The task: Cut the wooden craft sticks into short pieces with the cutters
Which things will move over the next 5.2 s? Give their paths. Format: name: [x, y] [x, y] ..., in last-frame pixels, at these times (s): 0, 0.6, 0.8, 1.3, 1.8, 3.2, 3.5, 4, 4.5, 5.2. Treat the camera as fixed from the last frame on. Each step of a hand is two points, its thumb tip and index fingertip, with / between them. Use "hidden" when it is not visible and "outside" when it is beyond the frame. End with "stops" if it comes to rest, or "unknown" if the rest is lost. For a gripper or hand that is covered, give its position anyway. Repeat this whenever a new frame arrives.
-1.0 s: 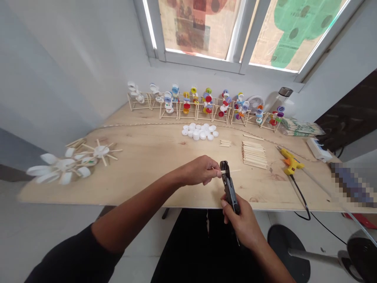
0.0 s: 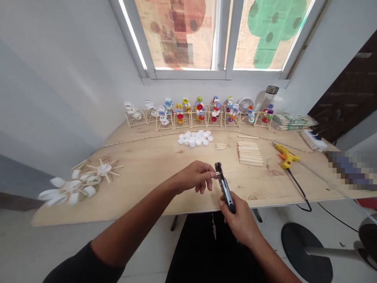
black hand cutters: [225, 189] [224, 190] [223, 190] [221, 185] [220, 184] [223, 183] [223, 186] [222, 187] [219, 183] [217, 180]
thin wooden craft stick: [219, 174] [221, 172] [221, 172] [220, 169] [221, 165] [221, 166] [223, 168] [223, 170] [218, 166] [215, 163]
left hand: [218, 176]/[217, 182] [213, 179]/[215, 178] [212, 179]/[214, 178] [210, 174]/[212, 174] [211, 171]/[214, 167] [213, 171]/[215, 170] [212, 174]/[214, 171] [212, 175]/[216, 178] [210, 172]/[213, 170] [207, 169]/[208, 168]
right hand: [221, 201]/[220, 205] [221, 203]/[221, 203] [220, 202]/[219, 202] [219, 196]/[218, 197] [217, 193]/[218, 196] [220, 196]/[219, 194] [221, 199]/[220, 194] [221, 199]/[220, 196] [218, 195]/[218, 195] [216, 193]/[216, 191]

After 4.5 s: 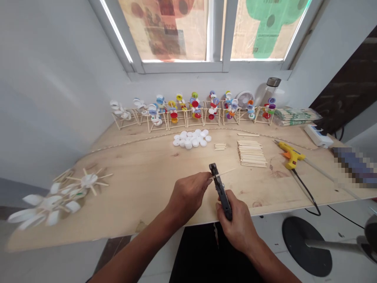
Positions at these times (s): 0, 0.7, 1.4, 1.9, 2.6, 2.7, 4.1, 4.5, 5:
black hand cutters: [221, 193] [218, 188] [223, 201] [219, 194] [217, 192] [219, 194] [222, 204] [220, 200] [219, 198]
thin wooden craft stick: [220, 175] [215, 171] [225, 185] [218, 176] [213, 173] [216, 175] [221, 186] [219, 183] [218, 180]
left hand: [210, 183]/[214, 180] [207, 178]/[208, 176] [211, 192]/[214, 196] [208, 181]/[208, 190] [202, 182]/[206, 178] [203, 183]/[208, 180] [208, 195]/[212, 194] [207, 191]/[211, 193] [207, 187]/[210, 191]
right hand: [220, 207]/[220, 207] [217, 204]/[218, 202] [225, 217]/[221, 208] [219, 208]/[220, 208] [215, 207]/[215, 205] [216, 210]/[215, 206] [220, 222]/[219, 217] [219, 216]/[221, 217] [218, 213]/[220, 215]

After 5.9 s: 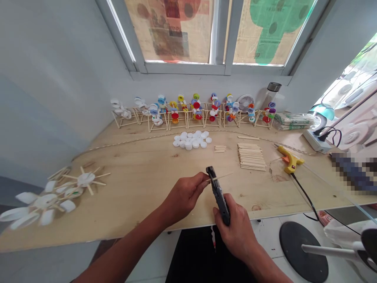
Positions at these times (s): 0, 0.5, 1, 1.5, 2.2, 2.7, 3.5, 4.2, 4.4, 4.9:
black hand cutters: [219, 196] [216, 190] [234, 189] [247, 193] [245, 194] [245, 194] [244, 194] [245, 197] stops
thin wooden craft stick: [219, 178] [216, 172] [202, 177] [210, 165] [217, 153] [217, 153] [221, 154] [221, 154] [221, 154] hidden
thin wooden craft stick: hidden hidden hidden hidden hidden hidden hidden [253, 168] [251, 169] [219, 178]
left hand: [207, 183]/[209, 190] [206, 179]/[209, 181] [205, 179]/[206, 181] [220, 177]/[221, 179] [216, 152]/[216, 152] [214, 155]/[215, 157] [219, 156]/[219, 156] [245, 169]/[244, 170] [244, 169]/[244, 170] [208, 182]/[208, 184]
right hand: [217, 210]/[219, 210] [216, 202]/[218, 205] [225, 203]/[224, 199] [238, 205]/[235, 200] [237, 205]/[234, 200] [237, 206]/[234, 200] [237, 208]/[235, 203] [238, 211]/[236, 205] stops

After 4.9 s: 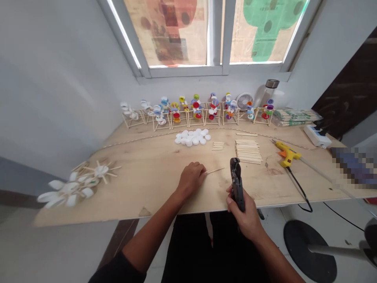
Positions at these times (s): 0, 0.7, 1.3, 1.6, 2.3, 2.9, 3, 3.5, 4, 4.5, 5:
black hand cutters: [237, 186] [237, 186] [237, 186] [237, 186] [238, 187] [237, 187] [238, 186] [239, 180] [240, 175] [241, 176] [240, 178]
thin wooden craft stick: [214, 171] [213, 172] [215, 172] [215, 172] [216, 173] [213, 170] [214, 169] [216, 185] [220, 191] stops
left hand: [204, 174]/[204, 176] [204, 176]/[204, 175] [204, 172]/[208, 172] [205, 173]/[208, 173] [207, 176]/[208, 176] [209, 177]/[208, 178] [209, 176]/[209, 179] [213, 195]/[212, 195] [217, 203]/[214, 202] [218, 203]/[215, 203] [215, 207]/[213, 208]
right hand: [228, 199]/[227, 193] [227, 199]/[227, 193] [228, 199]/[227, 193] [228, 200]/[227, 194] [228, 200]/[227, 194] [229, 200]/[227, 195] [228, 200]/[227, 194] [227, 190]/[227, 185] [224, 187]/[225, 183] [223, 188]/[226, 183] [222, 191]/[225, 186]

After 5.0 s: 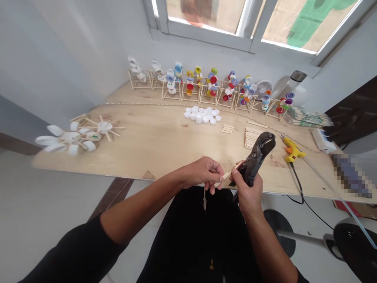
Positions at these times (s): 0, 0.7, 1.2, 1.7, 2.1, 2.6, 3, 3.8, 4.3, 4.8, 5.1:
black hand cutters: [254, 162] [237, 190] [233, 186] [231, 184] [230, 184] [229, 184] [225, 186] [222, 184] [223, 187] stops
thin wooden craft stick: [230, 172] [226, 158] [239, 166] [235, 166] [235, 166] [232, 166] [227, 167] [225, 167] [222, 171] stops
left hand: [226, 182]/[223, 183] [217, 164]/[216, 165] [222, 169]/[223, 171] [220, 169]/[222, 172] [218, 168]/[220, 171] [217, 166]/[218, 169] [215, 167]/[214, 169] [213, 169]/[212, 174] [206, 163]/[203, 166] [215, 174]/[216, 176] [213, 175]/[216, 176]
right hand: [234, 170]/[236, 167] [226, 202]/[224, 194] [223, 198]/[221, 191] [221, 196]/[220, 190] [220, 195]/[220, 192] [218, 193]/[219, 196] [215, 195]/[216, 200] [213, 193]/[214, 201] [212, 198]/[213, 203] [212, 200]/[213, 204] [213, 201]/[214, 204]

